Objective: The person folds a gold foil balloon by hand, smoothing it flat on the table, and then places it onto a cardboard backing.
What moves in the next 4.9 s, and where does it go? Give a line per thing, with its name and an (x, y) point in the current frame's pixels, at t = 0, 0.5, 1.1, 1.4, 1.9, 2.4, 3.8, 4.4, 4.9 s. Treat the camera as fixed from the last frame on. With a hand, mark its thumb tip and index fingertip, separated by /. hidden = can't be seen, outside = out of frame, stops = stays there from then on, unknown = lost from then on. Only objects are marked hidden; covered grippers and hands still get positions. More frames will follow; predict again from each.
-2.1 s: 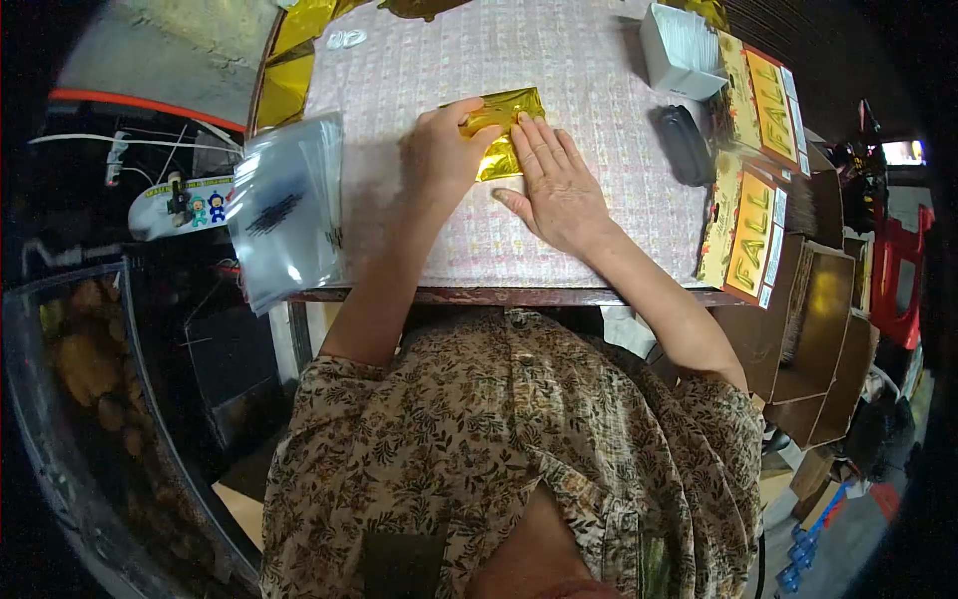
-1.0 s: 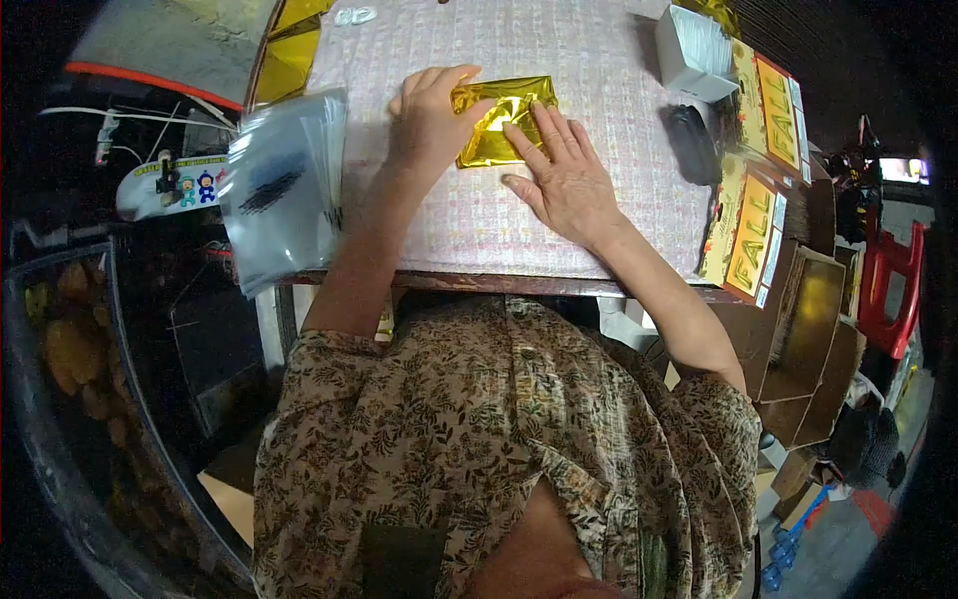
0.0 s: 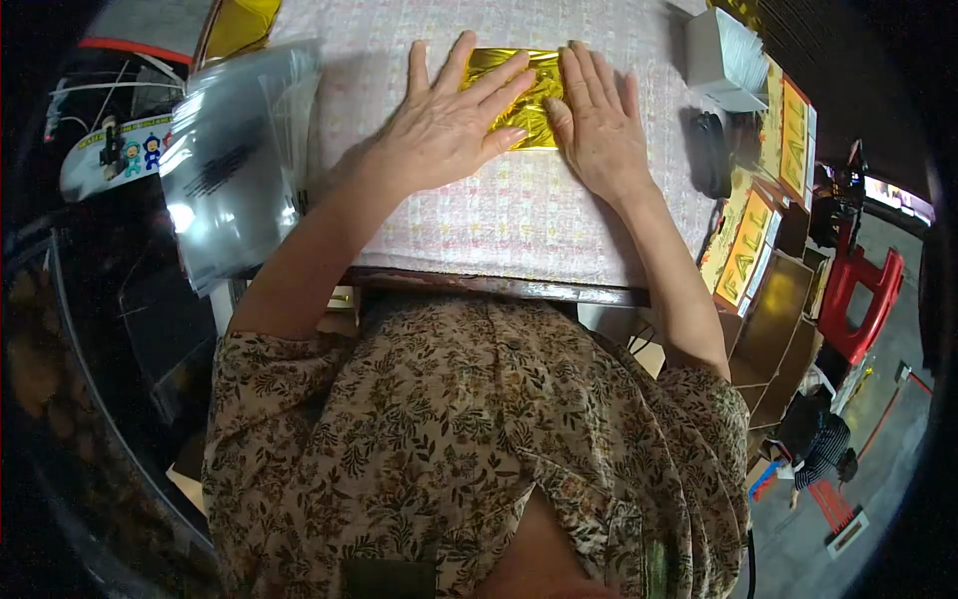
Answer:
gold foil balloon: (513, 99) (520, 98) (519, 98) (553, 145) (688, 216) (769, 280) (761, 341) (764, 302) (800, 326)
left hand: (516, 131)/(525, 75) (519, 137)/(521, 68) (507, 137)/(505, 132) (465, 74)/(499, 40) (678, 225)/(686, 190) (769, 293)/(775, 254) (776, 329)/(792, 307) (814, 246)/(775, 254) (767, 172)/(769, 163)
right hand: (552, 102)/(571, 51) (550, 152)/(536, 118) (532, 150)/(539, 135) (605, 180)/(596, 180) (711, 248)/(706, 241) (763, 297)/(755, 301) (758, 320)/(745, 290) (778, 325)/(773, 311) (795, 345)/(795, 326)

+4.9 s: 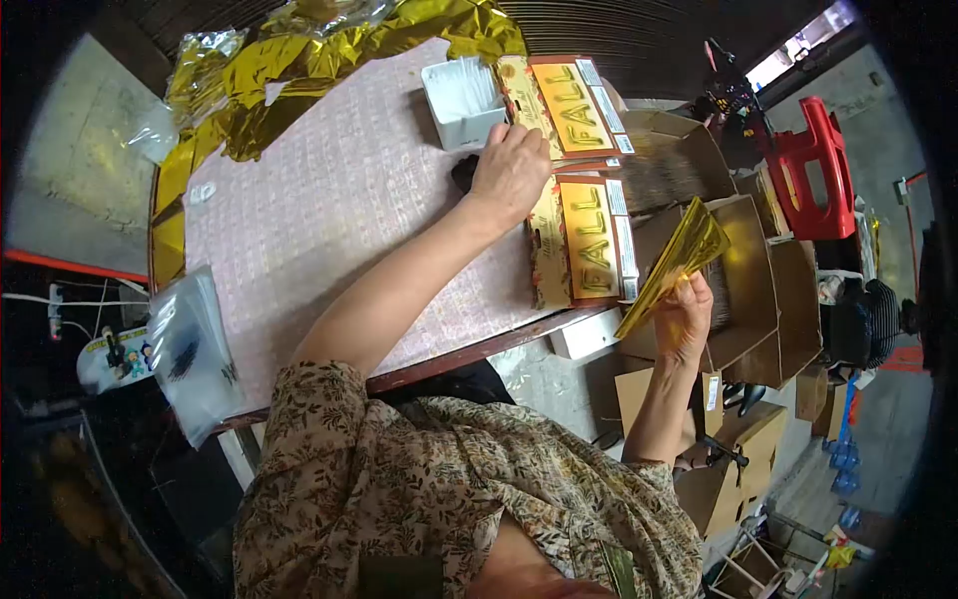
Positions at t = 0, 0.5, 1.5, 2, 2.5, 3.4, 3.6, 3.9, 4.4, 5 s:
gold foil balloon: (677, 262) (699, 268) (412, 240) (389, 245) (304, 284) (303, 285) (304, 283) stops
cardboard backing card with FALL print: (563, 106) (600, 120) (303, 285) stops
small coil of white ribbon: hidden hidden (203, 190) (288, 284) hidden hidden hidden hidden hidden hidden
left hand: (538, 161)/(536, 152) (579, 123)/(572, 121) (203, 194)/(200, 197) (286, 299)/(280, 283) (228, 302)/(229, 284) (312, 287)/(309, 253) (321, 295)/(314, 251) (316, 283)/(303, 240) (298, 244)/(293, 243) (293, 240)/(278, 235)
right hand: (682, 285)/(675, 267) (685, 296)/(682, 276) (427, 259)/(424, 238) (420, 259)/(416, 258) (327, 273)/(329, 278) (338, 282)/(321, 257) (341, 284)/(323, 256) stops

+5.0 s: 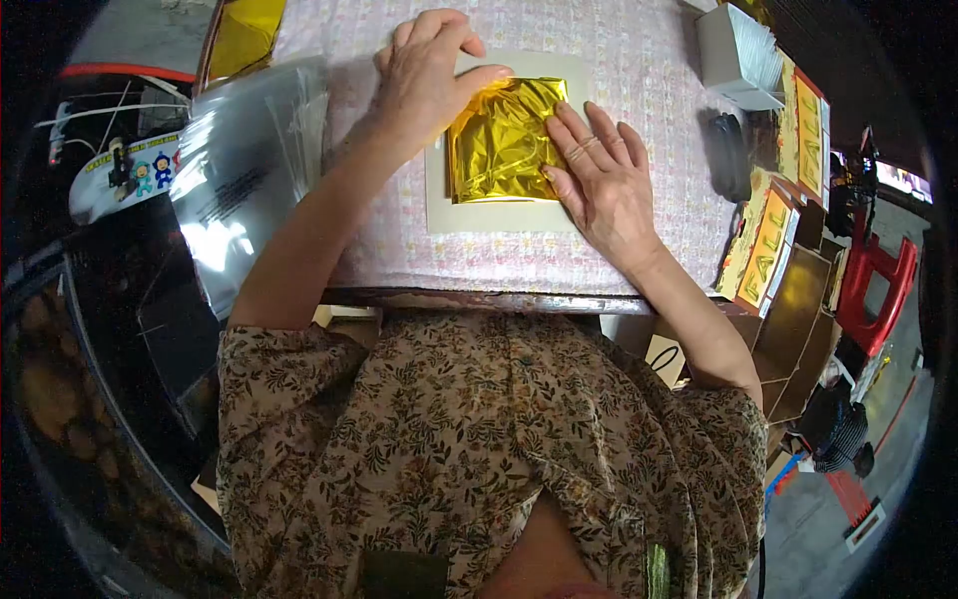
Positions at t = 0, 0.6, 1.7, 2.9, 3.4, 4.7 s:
gold foil balloon: (506, 141) (510, 145) (521, 145) (631, 193) (622, 200) (573, 146)
cardboard backing card with FALL print: (506, 144) (506, 144) (511, 145) (641, 195) (626, 211) (566, 164)
left hand: (498, 73)/(472, 56) (544, 182)/(571, 89) unknown
right hand: (557, 171)/(556, 122) (553, 173)/(555, 121) (580, 118)/(590, 130) (667, 217)/(667, 230) (658, 220)/(649, 208) (625, 195)/(617, 184)

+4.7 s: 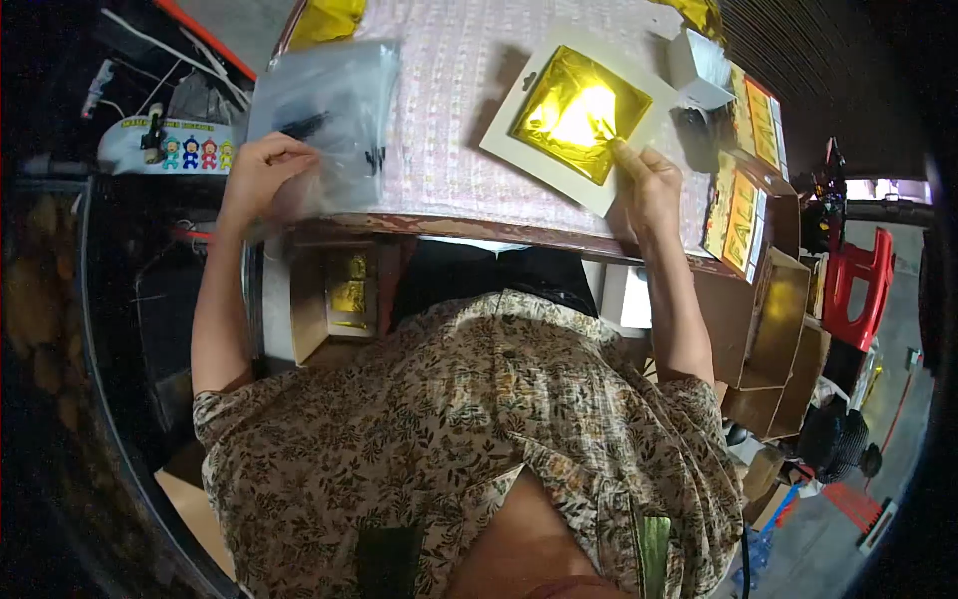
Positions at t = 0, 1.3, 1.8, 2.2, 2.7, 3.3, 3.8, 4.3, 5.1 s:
gold foil balloon: (581, 114) (609, 159) (601, 163) (606, 148) (603, 146) (581, 141) (568, 92) (561, 130) (514, 107)
cardboard backing card with FALL print: (578, 117) (606, 162) (599, 167) (604, 151) (601, 149) (581, 143) (562, 97) (554, 132) (510, 105)
clear plastic bag: (322, 132) (475, 133) (486, 124) (488, 124) (491, 126) (487, 125) (485, 115) (455, 131) (465, 105)
left hand: (307, 159)/(308, 150) (529, 147)/(507, 137) (528, 146)/(520, 144) (533, 148)/(524, 147) (548, 150)/(532, 151) (547, 146)/(530, 153) (555, 160)/(552, 160) (478, 84)/(530, 71) (518, 105)/(550, 94)
right hand: (620, 147)/(613, 141) (645, 175)/(651, 183) (639, 175)/(639, 179) (645, 163)/(643, 165) (641, 155)/(639, 161) (615, 152)/(620, 164) (608, 117)/(606, 126) (599, 159)/(596, 158) (560, 126)/(578, 131)

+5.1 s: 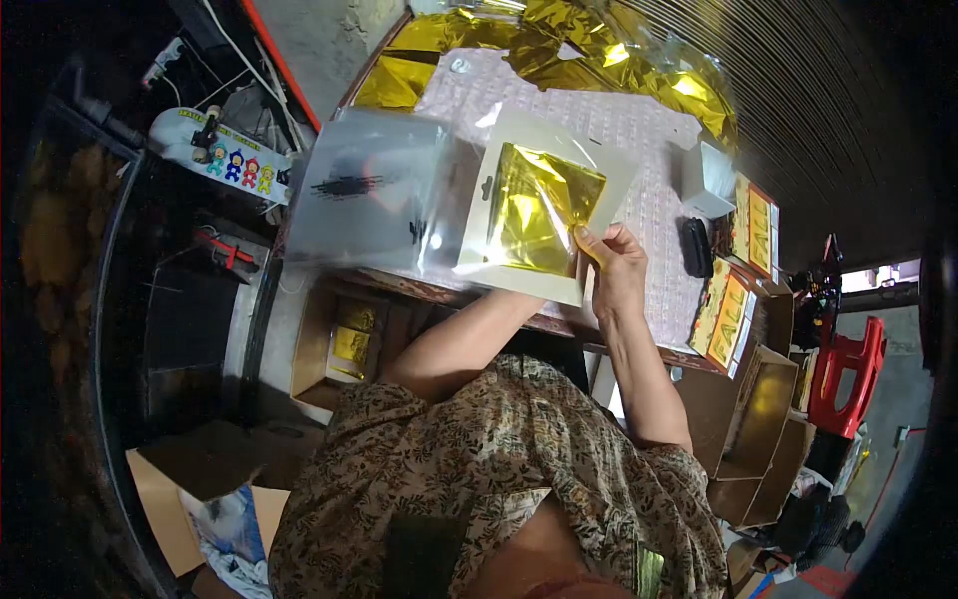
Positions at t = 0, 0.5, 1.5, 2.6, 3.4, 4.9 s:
gold foil balloon: (543, 210) (544, 209) (580, 211) (588, 246) (577, 261) (624, 229)
cardboard backing card with FALL print: (540, 208) (542, 207) (578, 208) (587, 245) (573, 257) (627, 221)
clear plastic bag: (501, 198) (523, 196) (576, 202) (586, 239) (568, 252) (626, 216)
left hand: (546, 205)/(574, 199) (541, 202)/(568, 197) (563, 258)/(568, 223) (532, 228)/(542, 151) (529, 246)/(542, 166) (572, 202)/(581, 159)
right hand: (578, 232)/(592, 238) (585, 236)/(590, 238) (612, 255)/(604, 251) (635, 277)/(628, 269) (624, 279)/(617, 273) (658, 258)/(648, 244)

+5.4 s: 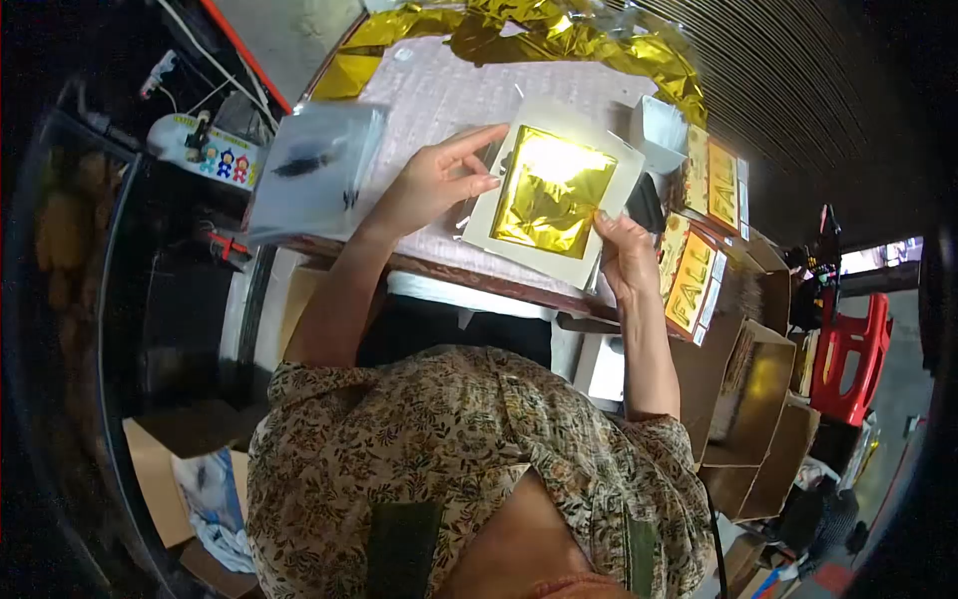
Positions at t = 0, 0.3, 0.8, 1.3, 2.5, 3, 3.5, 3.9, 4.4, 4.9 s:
gold foil balloon: (552, 192) (548, 203) (536, 218) (510, 217) (508, 221) (507, 219) (498, 207) (489, 216) (483, 230) (482, 231)
cardboard backing card with FALL print: (552, 190) (548, 202) (539, 216) (515, 211) (512, 213) (510, 214) (500, 203) (488, 215) (483, 228) (482, 231)
clear plastic bag: (549, 186) (545, 199) (540, 213) (516, 208) (515, 211) (511, 211) (500, 202) (489, 214) (485, 225) (482, 230)
left hand: (494, 185)/(504, 132) (486, 183)/(494, 123) (485, 171)/(502, 153) (468, 182)/(485, 181) (483, 208)/(493, 201) (475, 205)/(491, 197) (412, 157)/(482, 166) (397, 154)/(463, 159) (439, 183)/(451, 162) (440, 201)/(457, 162)
right hand: (600, 215)/(590, 203) (597, 221)/(588, 212) (586, 242)/(581, 239) (547, 268)/(546, 261) (538, 254)/(536, 248) (536, 241)/(534, 243) (552, 246)/(538, 250) (541, 255)/(530, 254) (543, 255)/(535, 259) (549, 265)/(539, 263)

